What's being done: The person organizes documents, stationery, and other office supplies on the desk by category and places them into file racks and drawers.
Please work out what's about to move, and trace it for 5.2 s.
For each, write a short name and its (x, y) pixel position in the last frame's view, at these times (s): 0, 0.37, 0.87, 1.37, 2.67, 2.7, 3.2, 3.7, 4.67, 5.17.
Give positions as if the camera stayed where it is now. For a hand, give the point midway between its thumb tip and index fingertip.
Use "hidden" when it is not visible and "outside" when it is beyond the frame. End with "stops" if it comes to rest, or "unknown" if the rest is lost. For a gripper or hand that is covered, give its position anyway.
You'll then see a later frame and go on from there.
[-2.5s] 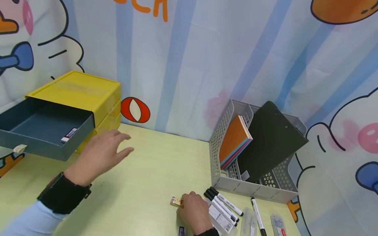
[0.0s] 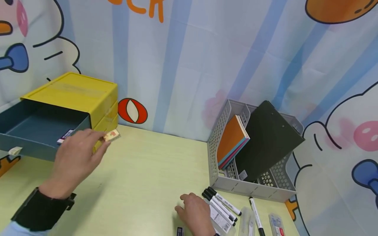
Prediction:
yellow-sleeved eraser: (111, 136) (57, 116) (55, 127) (60, 133) stops
dark-sleeved white eraser: (180, 231) (180, 231) (180, 231) hidden (165, 206) (165, 206) (163, 203) (134, 159) (85, 142) (53, 131)
left hand: (113, 139) (60, 121) (59, 133) (63, 134) (163, 197) (163, 198) (160, 196) (133, 159) unknown
right hand: (179, 196) (180, 197) (182, 212) (181, 221) (165, 199) (165, 199) (167, 196) (173, 194) unknown

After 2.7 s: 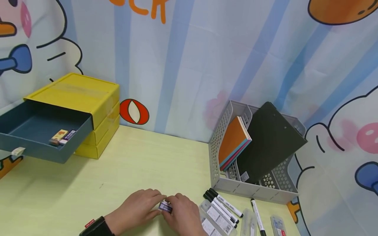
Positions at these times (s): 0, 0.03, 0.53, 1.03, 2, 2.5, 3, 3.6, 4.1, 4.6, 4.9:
dark blue drawer: (41, 130) (41, 130) (41, 130) (41, 130) (41, 130) (44, 128) (46, 126) (65, 111) stops
yellow drawer with white handle: (89, 139) (89, 139) (89, 139) (89, 139) (89, 139) (89, 139) (89, 139) (89, 139) (72, 131) (53, 146) (54, 147)
dark-sleeved white eraser: (166, 206) (166, 206) (164, 204) (135, 160) (88, 143) (55, 132) (55, 132) hidden hidden hidden hidden
left hand: (164, 198) (164, 198) (161, 197) (134, 159) unknown
right hand: (166, 200) (166, 200) (168, 197) (175, 195) unknown

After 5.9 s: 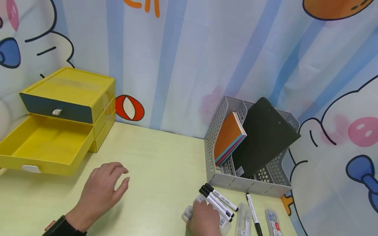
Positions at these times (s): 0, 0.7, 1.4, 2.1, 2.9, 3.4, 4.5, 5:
clear plastic case with white label: (190, 216) (163, 215) (158, 198) (67, 134) (70, 143) (77, 146) stops
clear plastic case with white label: (216, 216) (216, 216) (216, 216) (216, 216) (194, 205) (193, 204) (170, 201) (162, 206)
left hand: (132, 172) (156, 200) (153, 193) (64, 147) (66, 156) (76, 152) (158, 185) (159, 196)
right hand: (191, 210) (164, 207) (168, 192) (194, 190) (196, 202) (199, 205) (180, 199) (172, 199)

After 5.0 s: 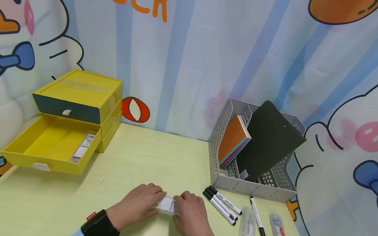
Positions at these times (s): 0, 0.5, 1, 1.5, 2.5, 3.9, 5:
clear plastic case with white label: (167, 205) (165, 195) (132, 153) (67, 139) (74, 141) (70, 146) (70, 146)
plain clear plastic case: (247, 222) (247, 222) (247, 222) (247, 222) (247, 222) (243, 208) (166, 209)
left hand: (163, 197) (157, 186) (127, 157) (66, 147) (77, 150) (110, 142) (165, 200)
right hand: (176, 200) (183, 196) (186, 197) (188, 196) (200, 196) (238, 208) (173, 198)

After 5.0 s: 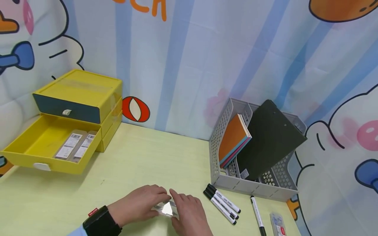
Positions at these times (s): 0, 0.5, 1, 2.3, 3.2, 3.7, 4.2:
plain clear plastic case: (166, 208) (148, 174) (67, 139) (58, 138) (53, 143) stops
clear plastic case with red label: (279, 226) (279, 226) (279, 226) (279, 226) hidden hidden (265, 205)
left hand: (166, 200) (144, 173) (65, 145) (66, 147) (141, 167) (142, 173) (147, 174)
right hand: (174, 197) (186, 190) (194, 192) (200, 193) (258, 208) unknown

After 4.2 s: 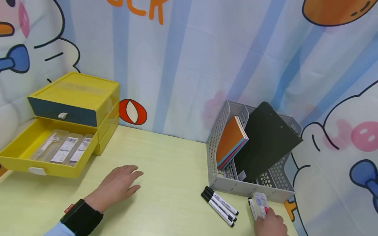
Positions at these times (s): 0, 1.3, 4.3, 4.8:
yellow drawer with white handle: (48, 146) (48, 146) (63, 133) (68, 128)
yellow drawer with white handle: (96, 150) (96, 150) (96, 150) (82, 143)
clear plastic case with red label: (262, 206) (135, 164) hidden hidden
left hand: (144, 177) (131, 166) (70, 137) (83, 146)
right hand: (255, 207) (197, 193) (201, 195) (207, 197)

